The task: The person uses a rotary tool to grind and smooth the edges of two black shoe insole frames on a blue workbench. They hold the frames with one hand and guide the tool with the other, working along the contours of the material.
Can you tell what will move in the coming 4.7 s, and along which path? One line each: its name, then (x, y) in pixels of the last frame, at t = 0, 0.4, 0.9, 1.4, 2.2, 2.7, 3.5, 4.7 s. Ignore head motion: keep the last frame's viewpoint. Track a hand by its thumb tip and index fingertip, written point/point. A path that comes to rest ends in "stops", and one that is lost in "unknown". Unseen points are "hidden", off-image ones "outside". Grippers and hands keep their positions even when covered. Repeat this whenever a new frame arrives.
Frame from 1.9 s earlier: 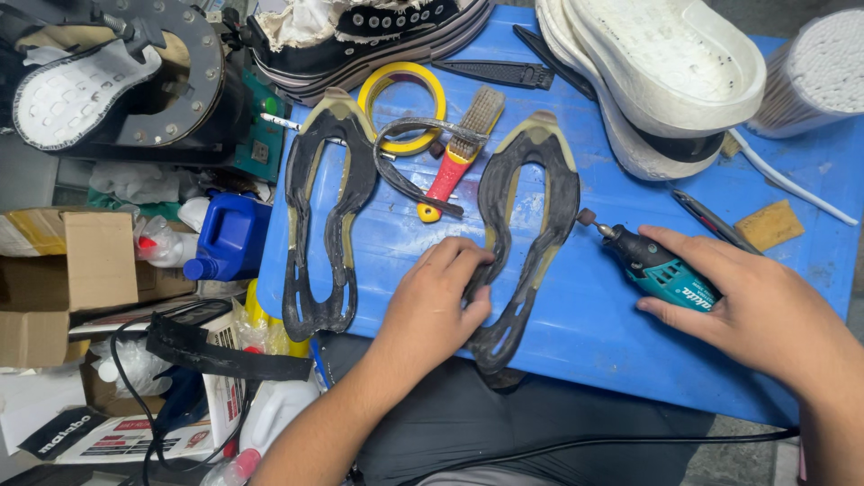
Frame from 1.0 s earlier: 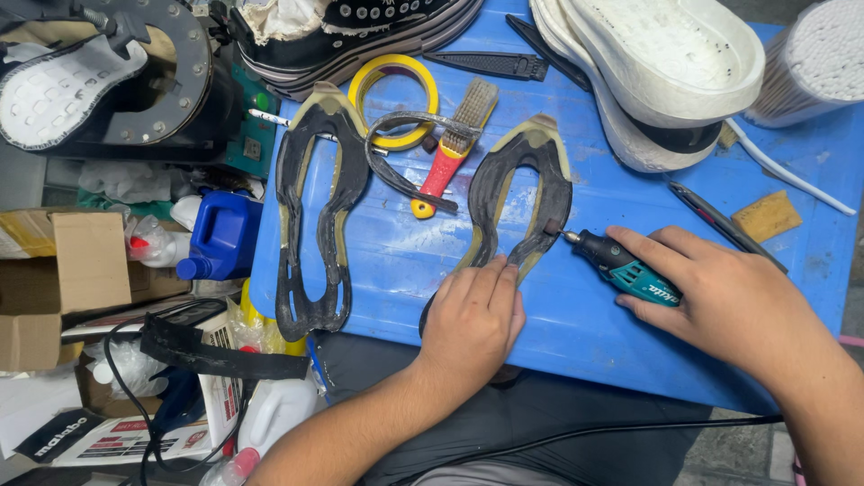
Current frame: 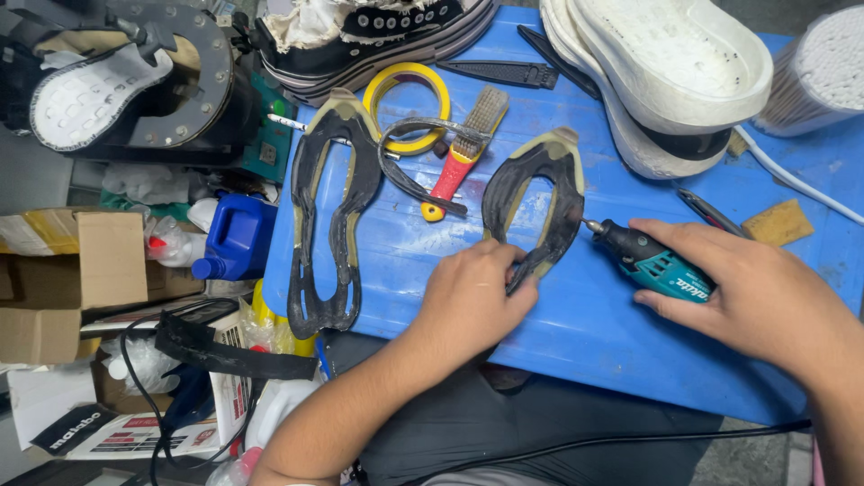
teal and black rotary tool: (668, 273) (666, 271) (665, 273) (658, 281) (648, 287) (646, 286) (644, 288) (678, 278)
black and tan insole frame: (520, 246) (516, 246) (515, 241) (516, 241) (516, 242) (515, 241) (515, 240) (504, 232)
left hand: (531, 280)/(520, 259) (524, 256)/(509, 268) (522, 252)/(511, 260) (521, 250)/(512, 258) (521, 247)/(509, 258) (521, 244)/(510, 257) (521, 246)/(512, 257) (499, 230)/(501, 258)
right hand: (641, 302)/(635, 225) (634, 300)/(636, 227) (638, 300)/(632, 227) (631, 308)/(628, 235) (628, 315)/(622, 245) (623, 313)/(619, 241) (619, 313)/(614, 239) (648, 312)/(659, 222)

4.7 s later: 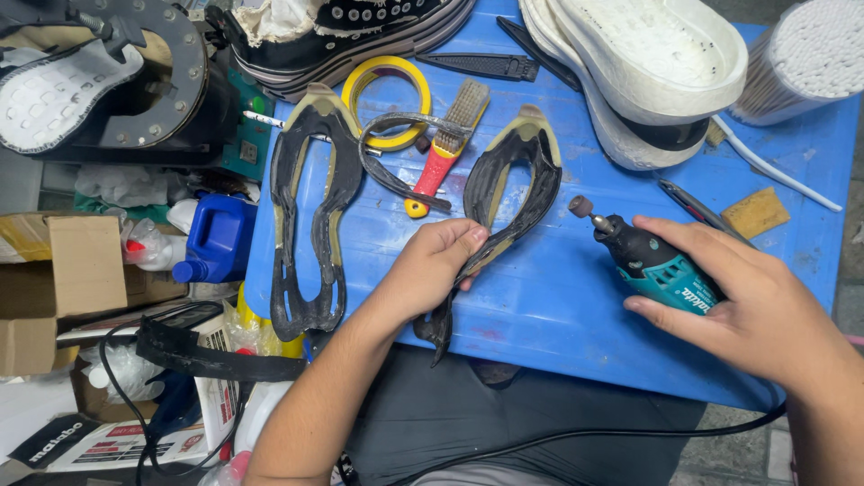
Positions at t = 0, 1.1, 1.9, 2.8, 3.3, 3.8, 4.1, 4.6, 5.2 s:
teal and black rotary tool: (664, 275) (597, 225) (614, 235) (631, 226) (625, 232) (614, 238) (612, 239) (615, 238) (691, 221)
black and tan insole frame: (491, 232) (496, 230) (496, 230) (493, 233) (358, 195) (395, 134) stops
black and tan insole frame: (312, 212) (312, 212) (312, 212) (312, 212) (312, 212) (308, 164) (306, 204) (216, 209) (559, 254)
left hand: (486, 231)/(490, 259) (628, 388)/(593, 335) (593, 355)/(584, 333) (506, 284)/(473, 214) (371, 281)/(312, 228) (343, 158)/(288, 138) (303, 185)/(240, 138) (202, 174)/(144, 141) (513, 206)/(491, 160)
right hand: (635, 310)/(644, 219) (603, 218)/(581, 166) (626, 230)/(603, 165) (621, 242)/(606, 156) (619, 250)/(597, 168) (607, 252)/(586, 174) (603, 253)/(583, 174) (605, 254)/(585, 175) (703, 239)/(678, 148)

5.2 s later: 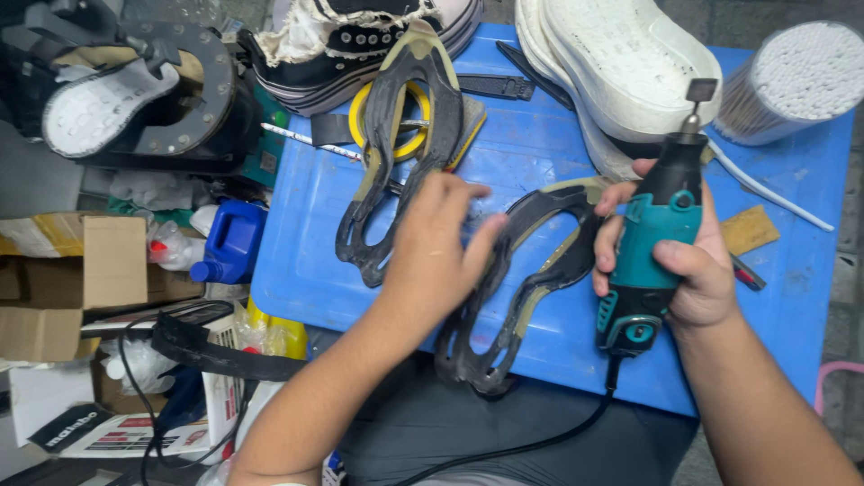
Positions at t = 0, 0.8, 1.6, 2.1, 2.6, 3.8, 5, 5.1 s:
teal and black rotary tool: (656, 236) (680, 225) (654, 218) (683, 204) (712, 207) (594, 244) (617, 273) (614, 282)
black and tan insole frame: (402, 151) (326, 188) (316, 224) stops
black and tan insole frame: (524, 277) (524, 277) (524, 277) (524, 277) (538, 249) (434, 258) (438, 146) (441, 145)
left hand: (498, 222)/(477, 180) (372, 216)/(275, 138) (558, 313)/(565, 248) (606, 324)/(602, 254) (554, 266)/(518, 192) (343, 247)/(422, 247) (486, 165)/(486, 152) (487, 166)/(489, 143)
right hand: (665, 252)/(644, 171) (693, 240)/(670, 166) (668, 222)/(668, 161) (697, 205)/(702, 161) (713, 211)/(718, 150) (590, 253)/(572, 178) (590, 289)/(602, 218) (586, 312)/(590, 244)

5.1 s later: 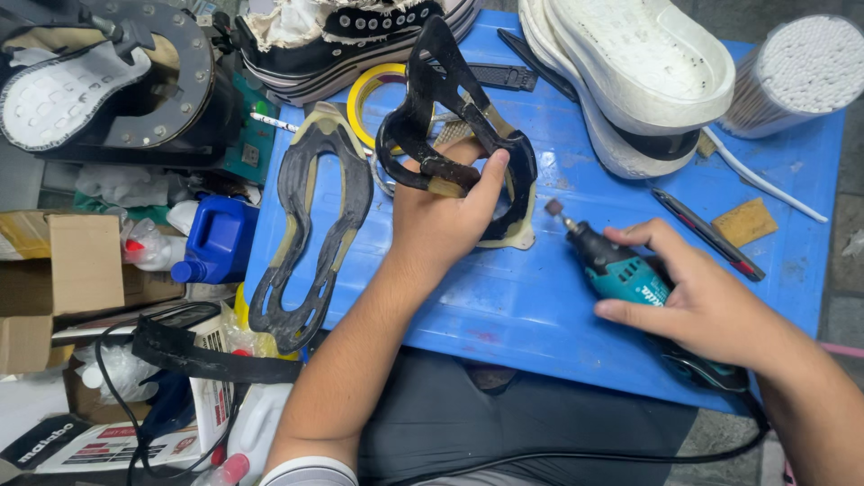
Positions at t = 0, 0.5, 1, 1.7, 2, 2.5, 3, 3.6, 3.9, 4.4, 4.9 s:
teal and black rotary tool: (632, 281) (629, 295) (625, 296) (628, 292) (629, 296) (625, 306) (631, 298) (628, 302) (630, 295) (631, 292) (629, 302)
black and tan insole frame: (459, 142) (444, 158) (434, 169) (441, 177) (442, 176) (448, 176) (449, 179) (453, 190) stops
left hand: (501, 159)/(503, 133) (497, 172)/(504, 133) (484, 172)/(501, 159) (492, 184)/(511, 173) (489, 183)/(511, 174) (493, 182)/(514, 173) (494, 184)/(516, 175) (500, 191)/(520, 178) stops
right hand: (601, 312)/(605, 240) (607, 332)/(597, 261) (607, 331)/(594, 261) (600, 326)/(590, 252) (604, 329)/(589, 257) (611, 339)/(586, 269) (609, 332)/(591, 257) (604, 336)/(583, 263) (608, 330)/(585, 254) (611, 326)/(588, 250) (612, 337)/(585, 263)

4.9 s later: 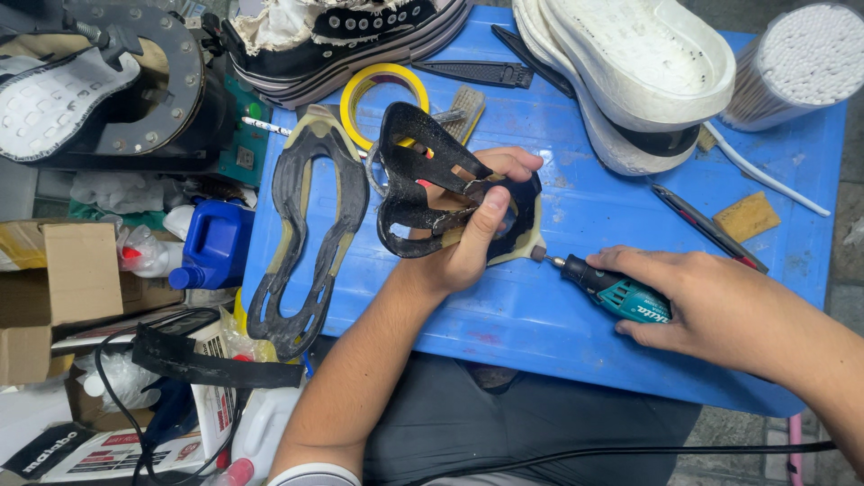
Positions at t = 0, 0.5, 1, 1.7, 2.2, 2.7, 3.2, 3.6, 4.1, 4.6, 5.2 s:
teal and black rotary tool: (632, 300) (641, 292) (641, 305) (673, 324) (646, 306) (632, 304) (628, 310) (631, 307) (626, 310) stops
black and tan insole frame: (455, 189) (454, 192) (440, 203) (521, 219) (542, 243) (541, 240) (542, 241) (541, 240) (537, 233) stops
left hand: (500, 192)/(519, 178) (496, 191)/(517, 178) (484, 190)/(511, 154) (542, 225)/(536, 202) (502, 260)/(516, 206) (512, 255)/(519, 230) (509, 254)/(518, 229) (510, 254)/(519, 229) (506, 248)/(514, 226) stops
right hand: (616, 336)/(587, 261) (619, 328)/(595, 247) (626, 341)/(603, 262) (655, 366)/(622, 286) (629, 344)/(601, 266) (611, 336)/(582, 257) (613, 341)/(581, 263) stops

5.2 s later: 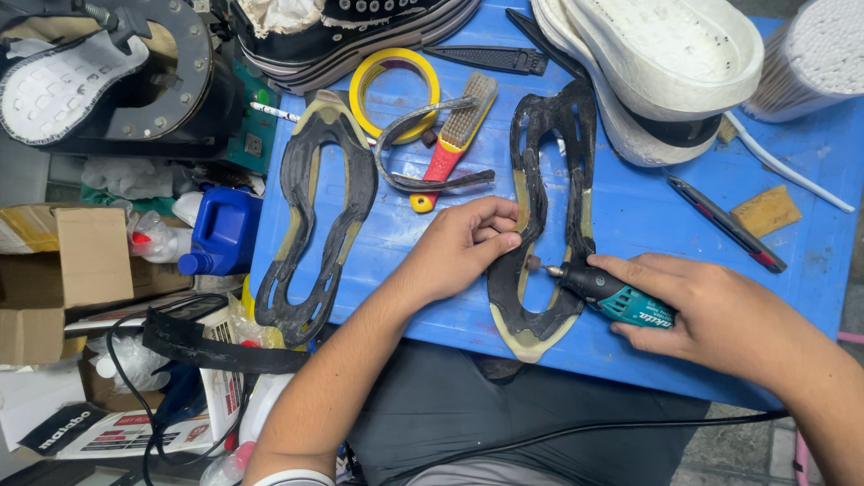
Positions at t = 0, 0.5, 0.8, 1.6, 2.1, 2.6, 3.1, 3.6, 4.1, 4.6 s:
teal and black rotary tool: (633, 305) (627, 315) (627, 326) (671, 292) (665, 272) (659, 268) (655, 271) (656, 274) (657, 276) (650, 298)
black and tan insole frame: (545, 221) (546, 220) (547, 220) (513, 241) stops
left hand: (515, 241)/(522, 217) (515, 240)/(521, 217) (515, 242)/(522, 217) (482, 240)/(482, 212) (570, 207)/(571, 184) stops
right hand: (618, 335)/(587, 257) (618, 348)/(578, 272) (626, 357)/(575, 284) (648, 326)/(632, 248) (643, 304)/(620, 225) (645, 300)/(617, 223) (642, 303)/(613, 226) (645, 307)/(617, 230) (643, 306)/(622, 229) (640, 326)/(608, 251)

